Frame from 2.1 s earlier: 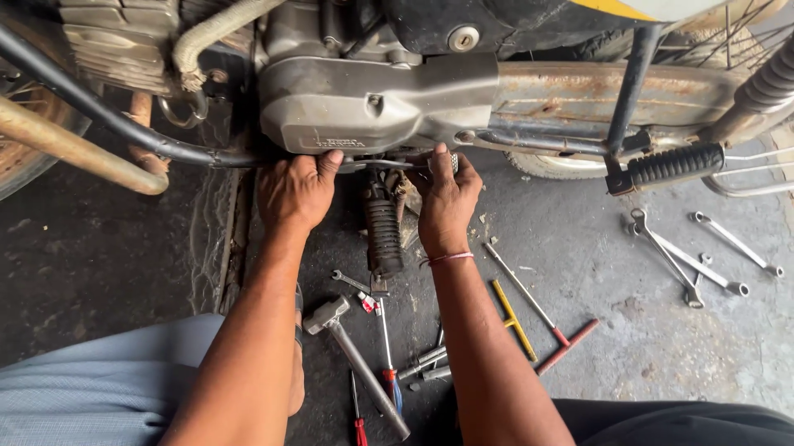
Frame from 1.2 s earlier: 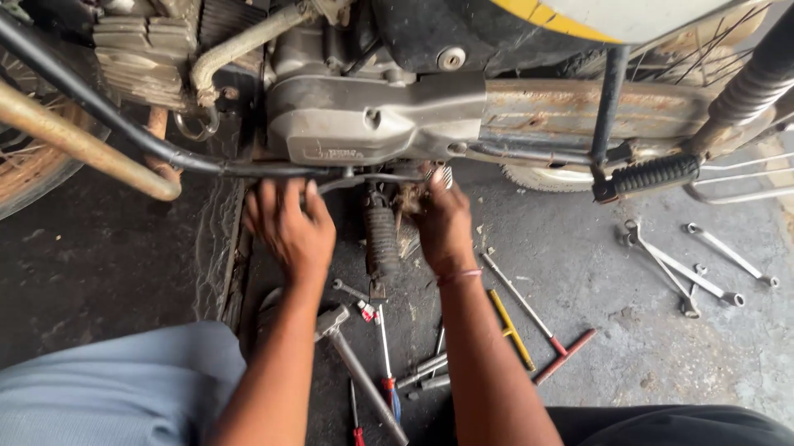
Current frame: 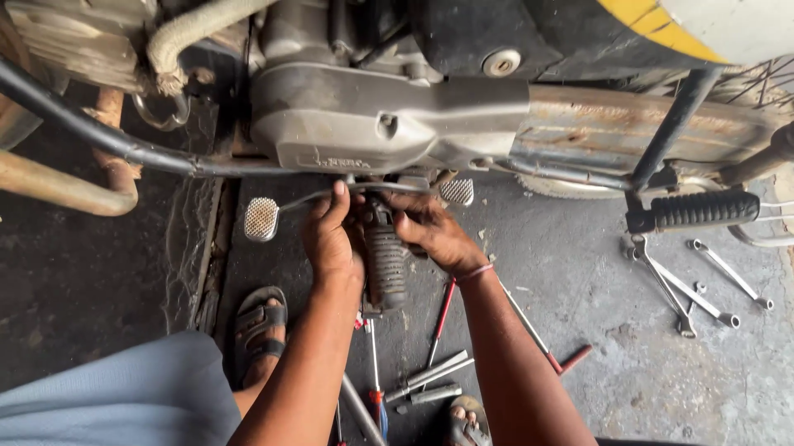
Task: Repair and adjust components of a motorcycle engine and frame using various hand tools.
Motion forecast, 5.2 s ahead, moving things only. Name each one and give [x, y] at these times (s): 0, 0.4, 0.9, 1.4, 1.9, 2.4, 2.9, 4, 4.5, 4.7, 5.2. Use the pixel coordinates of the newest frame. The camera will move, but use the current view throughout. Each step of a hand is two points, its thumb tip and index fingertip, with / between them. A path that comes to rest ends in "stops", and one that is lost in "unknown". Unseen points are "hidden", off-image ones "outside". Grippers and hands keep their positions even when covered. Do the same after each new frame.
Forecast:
metal heel-toe gear shift lever: [357, 187] [356, 179] [357, 177] [354, 178] [351, 181] [353, 176] [354, 177] [353, 176] [351, 179] [351, 182] [347, 168]
left hand: [342, 181]/[346, 185] [352, 188]/[353, 184] [362, 179]/[364, 171] [358, 182]/[359, 169] [359, 182]/[359, 167] [336, 195]/[336, 160] [338, 189]/[339, 175] [341, 189]/[334, 176] [358, 184]/[350, 172] [355, 185]/[346, 172] [344, 172]/[336, 156]
right hand: [397, 222]/[383, 196] [400, 212]/[385, 189] [404, 222]/[390, 188] [394, 212]/[377, 186] [397, 215]/[385, 183] [412, 200]/[381, 169] [405, 201]/[408, 179] [399, 213]/[391, 175] [477, 248]/[467, 222] [521, 315]/[520, 310] [496, 329]/[496, 319]

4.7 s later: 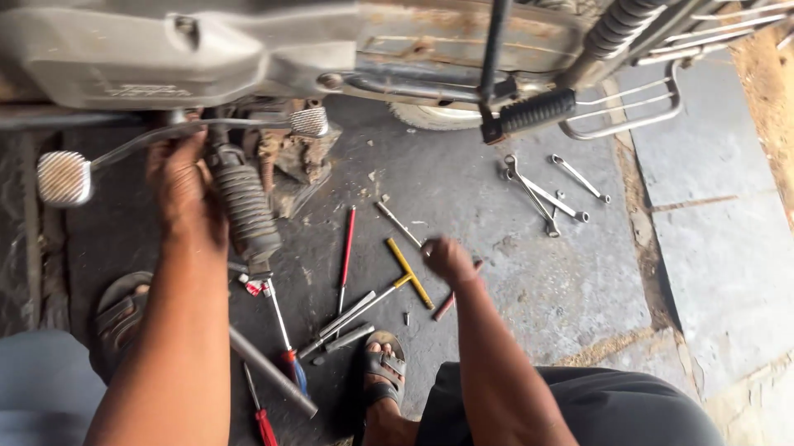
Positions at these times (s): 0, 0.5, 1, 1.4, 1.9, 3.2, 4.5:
metal heel-toe gear shift lever: [196, 124] [190, 108] [184, 114] [173, 111] [185, 113] [180, 111] [185, 116]
yellow T-handle socket wrench: [397, 284] [403, 267] [481, 178] [412, 141] [393, 122] [392, 124] [390, 149]
left hand: [202, 126]/[186, 112] [187, 114]/[172, 95] [194, 121]/[186, 106] [184, 109]/[184, 101] [198, 111]/[189, 106] [189, 106]/[188, 99] [200, 118]/[185, 107]
right hand: [426, 246]/[424, 242] [402, 263]/[401, 254] [492, 175]/[474, 175] [437, 143]/[428, 135] [419, 127]/[409, 118] [412, 137]/[414, 118] [419, 164]/[408, 155]

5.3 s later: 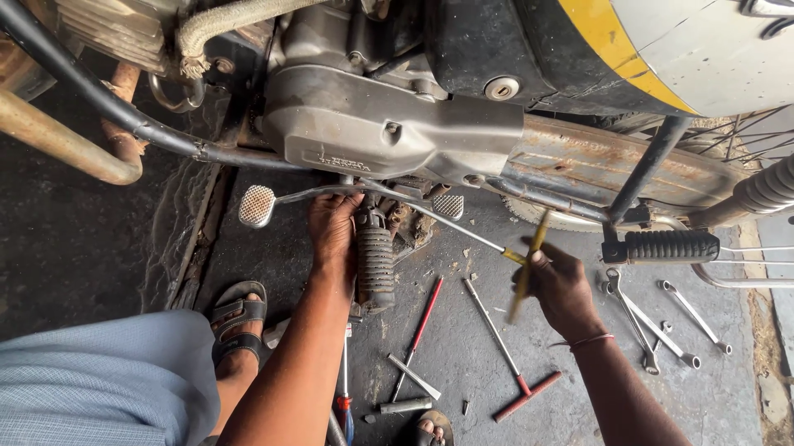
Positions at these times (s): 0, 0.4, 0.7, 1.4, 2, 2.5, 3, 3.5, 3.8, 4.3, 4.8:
yellow T-handle socket wrench: [510, 254] [513, 238] [505, 255] [507, 250] [505, 250] [564, 269] [531, 343] [497, 348] stops
left hand: [361, 191]/[352, 181] [362, 192]/[354, 181] [364, 194]/[355, 184] [363, 195]/[354, 182] [363, 193]/[357, 184] [352, 196]/[352, 194] [347, 193]/[345, 196] [288, 212]/[265, 178] [285, 206]/[273, 187] [290, 210]/[268, 183] [261, 250]/[234, 212]
right hand: [533, 257]/[519, 250] [525, 260]/[528, 231] [524, 262]/[511, 260] [513, 268]/[517, 235] [524, 242]/[509, 254] [580, 262]/[570, 271] [541, 326]/[534, 337] [486, 221]/[461, 213] [465, 202]/[453, 194] [467, 211]/[445, 207] [478, 220]/[456, 213]

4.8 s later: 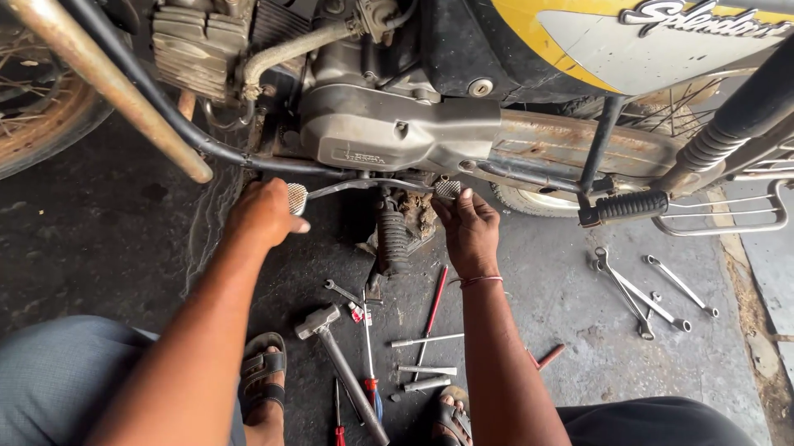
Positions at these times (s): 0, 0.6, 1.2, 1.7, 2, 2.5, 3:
metal heel-toe gear shift lever: [371, 182] [369, 189] [380, 173] stops
steel hammer with metal handle: [335, 353] [335, 353] [349, 335] [332, 315] [368, 256] [367, 247] [361, 248]
left hand: [306, 227]/[284, 200] [292, 229]/[280, 178] [316, 209]/[321, 169] [319, 191]/[324, 188] [319, 204]/[323, 193] [319, 197]/[326, 180] [315, 211]/[315, 189]
right hand: [469, 190]/[452, 188] [469, 211]/[455, 220] [355, 334]/[385, 313] [327, 316]/[342, 308] [350, 231]/[352, 242] [350, 225]/[354, 225] [338, 242]/[345, 226]

